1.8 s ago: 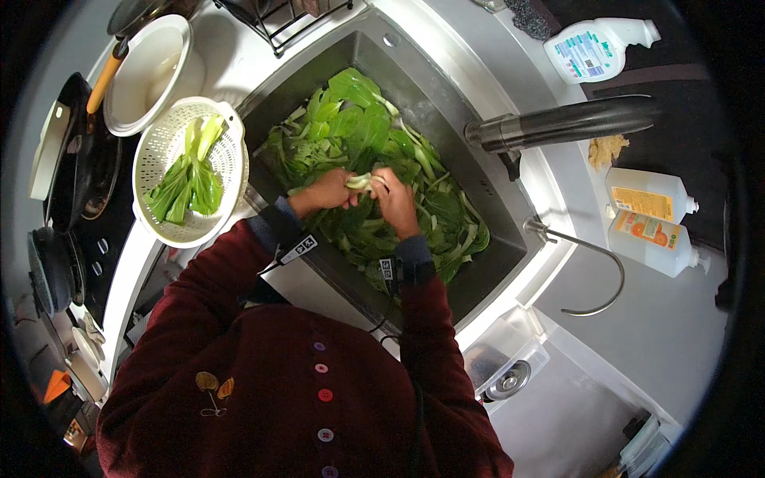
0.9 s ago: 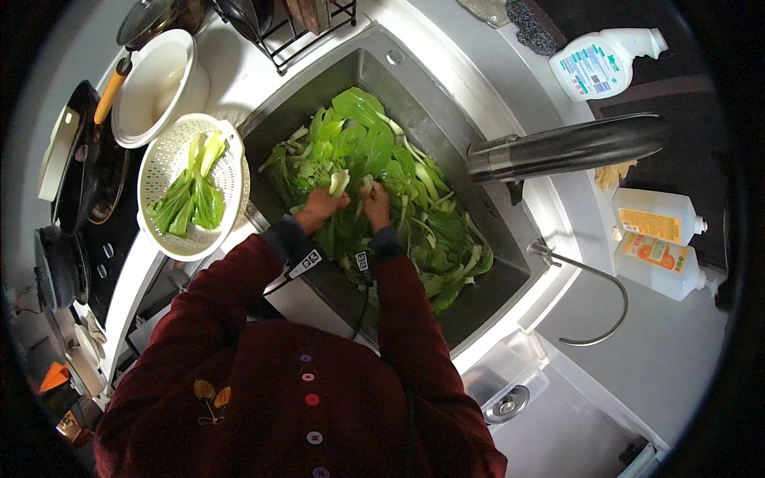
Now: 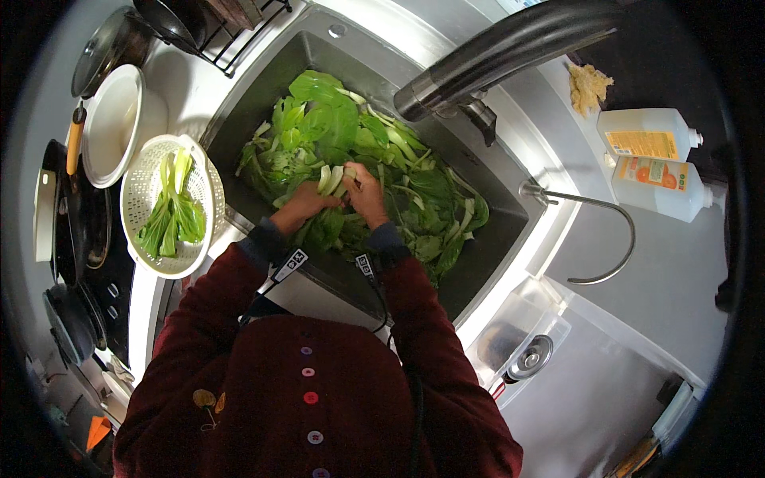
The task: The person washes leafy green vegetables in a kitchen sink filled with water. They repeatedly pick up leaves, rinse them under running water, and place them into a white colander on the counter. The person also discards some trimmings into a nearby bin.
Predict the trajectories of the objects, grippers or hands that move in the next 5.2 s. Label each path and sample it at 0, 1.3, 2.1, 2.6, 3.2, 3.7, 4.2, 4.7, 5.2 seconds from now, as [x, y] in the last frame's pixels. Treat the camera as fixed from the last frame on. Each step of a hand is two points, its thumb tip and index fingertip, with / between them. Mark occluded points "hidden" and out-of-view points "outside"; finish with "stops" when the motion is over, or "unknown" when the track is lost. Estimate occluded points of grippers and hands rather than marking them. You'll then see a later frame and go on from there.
bok choy leaf with thick stem: hidden hidden hidden [392, 160] [353, 135] [356, 163] [349, 161] [352, 172] [361, 174]
left hand: [342, 203]/[335, 197] [357, 189]/[357, 189] [336, 191]/[332, 195] [339, 182]/[336, 191] [358, 173]/[353, 158] [346, 189]/[352, 181] [340, 180]/[342, 177] [345, 189]/[345, 192] [349, 193]/[350, 194]
right hand: [347, 173]/[345, 172] [382, 182]/[381, 177] [393, 159]/[407, 144] [391, 176]/[400, 171] [355, 151]/[354, 157] [358, 153]/[363, 139] [386, 162]/[388, 153] [364, 163]/[387, 154] [372, 162]/[376, 154]

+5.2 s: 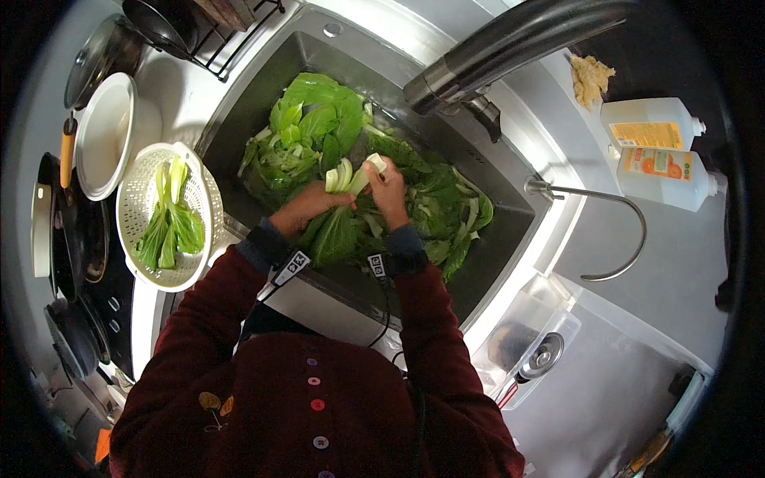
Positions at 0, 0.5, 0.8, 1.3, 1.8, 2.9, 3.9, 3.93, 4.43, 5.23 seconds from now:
bunch of bok choy leaves: [338, 201] [335, 200] [321, 185] [321, 177] [314, 181] [322, 204] [318, 201] [319, 201] [310, 190] [317, 204]
bok choy leaf with thick stem: [362, 177] [360, 175] [371, 170] [361, 170] [322, 162] [343, 174] [333, 192] [333, 192] [313, 167] [332, 186]
torn green leaf: hidden hidden hidden hidden hidden [366, 203] [354, 215] [354, 214] [397, 183] [360, 202]
left hand: [352, 196]/[352, 198] [350, 193]/[350, 201] [328, 185]/[325, 187] [334, 176]/[334, 168] [322, 156]/[329, 154] [341, 192]/[346, 193] [333, 185]/[338, 179] [332, 182]/[338, 178] [302, 159]/[305, 153] [329, 178]/[331, 173]
right hand: [374, 164]/[377, 156] [365, 167]/[365, 160] [373, 164]/[382, 156] [369, 165]/[369, 151] [345, 191]/[342, 182] [368, 181]/[369, 170] [354, 192]/[351, 190] [357, 189]/[353, 187] [413, 170]/[426, 162] [343, 207]/[347, 204]

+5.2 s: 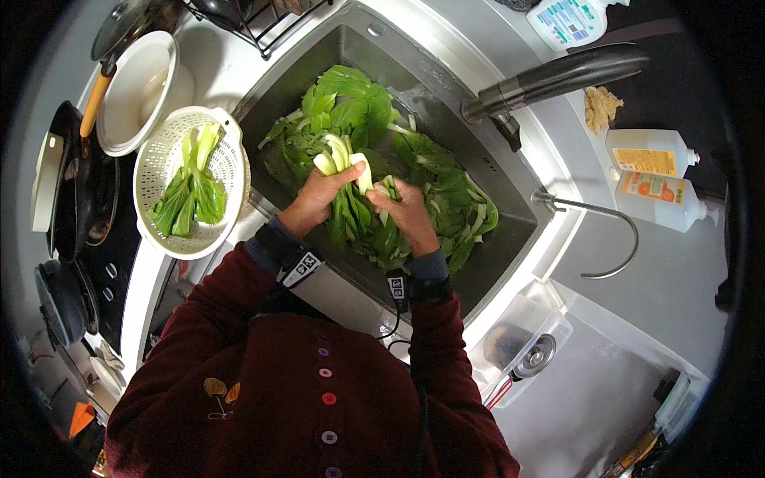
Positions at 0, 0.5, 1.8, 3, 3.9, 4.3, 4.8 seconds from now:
bunch of bok choy leaves: [344, 189] [341, 198] [385, 247] [347, 187] [404, 186] [375, 192] [361, 195]
torn green leaf: [386, 191] [397, 185] [435, 407] hidden hidden hidden hidden
bok choy stalk: hidden hidden hidden hidden [458, 182] [415, 165] [403, 170]
left hand: [361, 165]/[361, 161] [364, 179]/[367, 179] [413, 244]/[417, 237] [354, 180]/[358, 165] [418, 186]/[418, 172] [394, 193]/[394, 177] [381, 196]/[378, 176]
right hand: [370, 194]/[372, 192] [390, 189]/[397, 179] [465, 398]/[466, 391] [400, 212]/[407, 201] [455, 193]/[453, 188] [408, 180]/[411, 178] [392, 182]/[388, 180]

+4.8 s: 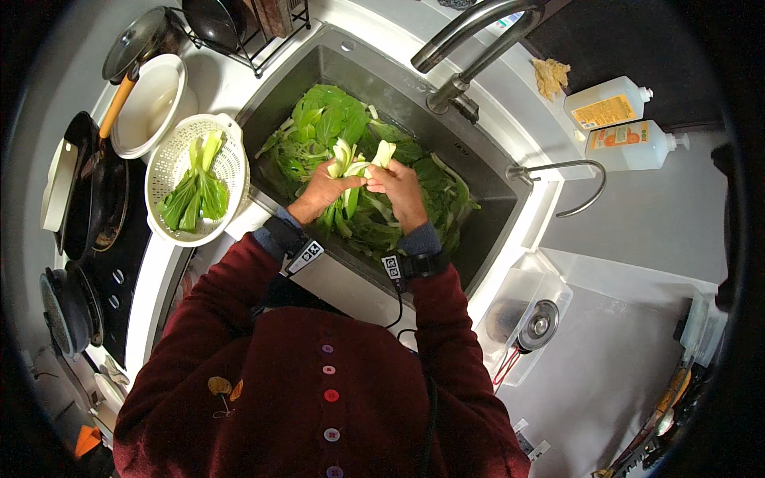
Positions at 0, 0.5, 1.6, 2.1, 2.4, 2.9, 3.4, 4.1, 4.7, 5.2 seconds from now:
bunch of bok choy leaves: [347, 183] [340, 189] [349, 191] [355, 218] [353, 217] [354, 215] [335, 194] [337, 197] [245, 151] [204, 185]
bok choy stalk: [381, 158] [410, 158] hidden hidden hidden hidden hidden hidden hidden hidden
left hand: [364, 181]/[360, 166] [354, 166]/[356, 162] [368, 187]/[370, 183] [374, 227]/[378, 223] [371, 223]/[374, 218] [370, 221]/[372, 219] [348, 189]/[350, 190] [352, 190]/[348, 191] [281, 134]/[277, 114] [237, 160]/[230, 130]
right hand: [372, 168]/[369, 168] [405, 161]/[400, 160] [379, 202]/[383, 190] [367, 181]/[366, 178] [367, 184]/[362, 184] [364, 174]/[369, 183] [384, 187]/[380, 186] [370, 190]/[368, 185] [397, 202]/[394, 201] [380, 189]/[387, 190]

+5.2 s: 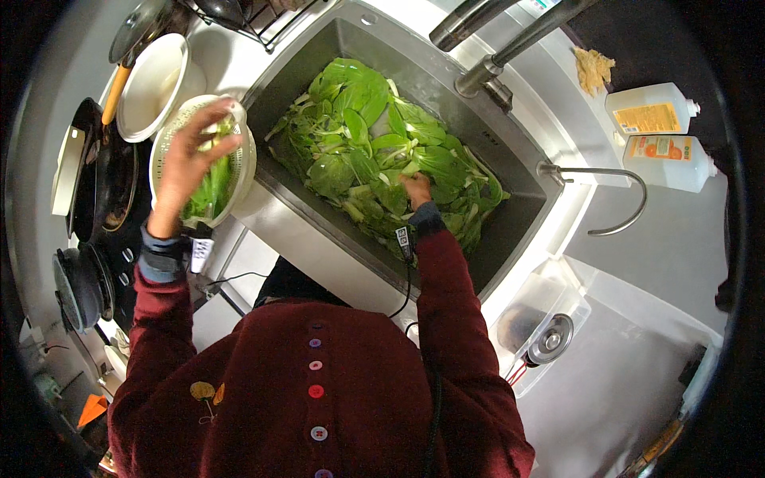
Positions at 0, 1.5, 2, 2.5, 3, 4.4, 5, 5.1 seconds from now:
small bunch of bok choy leaves: hidden [374, 155] [392, 162] [389, 147] [388, 161] [389, 158] [384, 161] [382, 153]
left hand: [238, 145]/[231, 112] [370, 172]/[371, 171] [396, 162]/[386, 169] [389, 146]/[389, 139] [390, 146]/[389, 146] [391, 157]/[390, 158] [391, 152]/[389, 154] [388, 145]/[388, 152]
right hand: [402, 173]/[409, 173] [389, 161]/[386, 157] [408, 143]/[405, 148] [389, 168]/[386, 168] [392, 162]/[393, 163] [394, 169]/[398, 174] [389, 166]/[392, 165] [390, 165]/[393, 161]

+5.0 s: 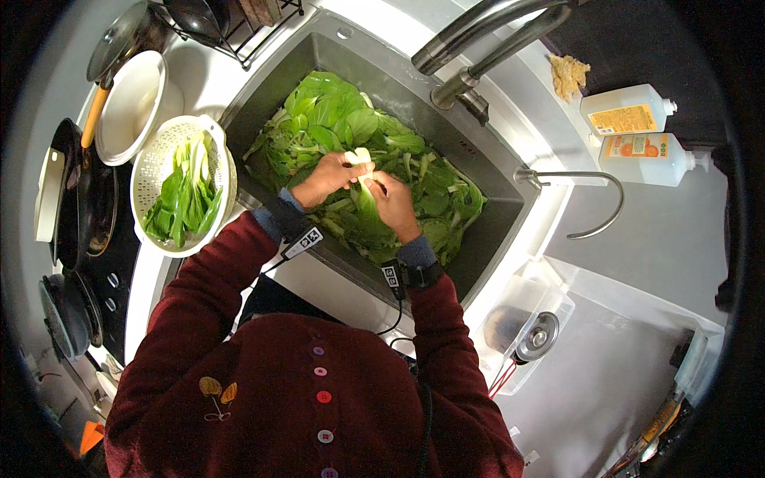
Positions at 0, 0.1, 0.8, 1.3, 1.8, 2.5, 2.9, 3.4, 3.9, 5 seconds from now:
small bunch of bok choy leaves: [363, 177] [362, 169] [331, 155] [351, 173] [356, 186] [285, 143] [350, 199] [178, 190] [183, 186] [183, 186]
broad bok choy leaf: hidden hidden [394, 182] [359, 191] [356, 199] hidden hidden hidden hidden hidden
green bok choy leaf: hidden hidden hidden hidden hidden [375, 218] [361, 202] hidden hidden hidden
left hand: [370, 167]/[367, 169] [367, 160]/[367, 167] [342, 152]/[345, 155] [367, 171]/[365, 169] [359, 169]/[367, 165] [289, 134]/[298, 131] [357, 191]/[359, 187] [172, 170]/[161, 148] [300, 206]/[305, 187] [360, 191]/[357, 177]
right hand: [369, 181]/[371, 179] [370, 180]/[373, 176] [424, 162]/[419, 177] [369, 163]/[366, 156] [363, 196]/[359, 187] [365, 192]/[355, 192] [369, 170]/[359, 164] [406, 174]/[407, 171] [389, 197]/[401, 184] [390, 186]/[391, 182]

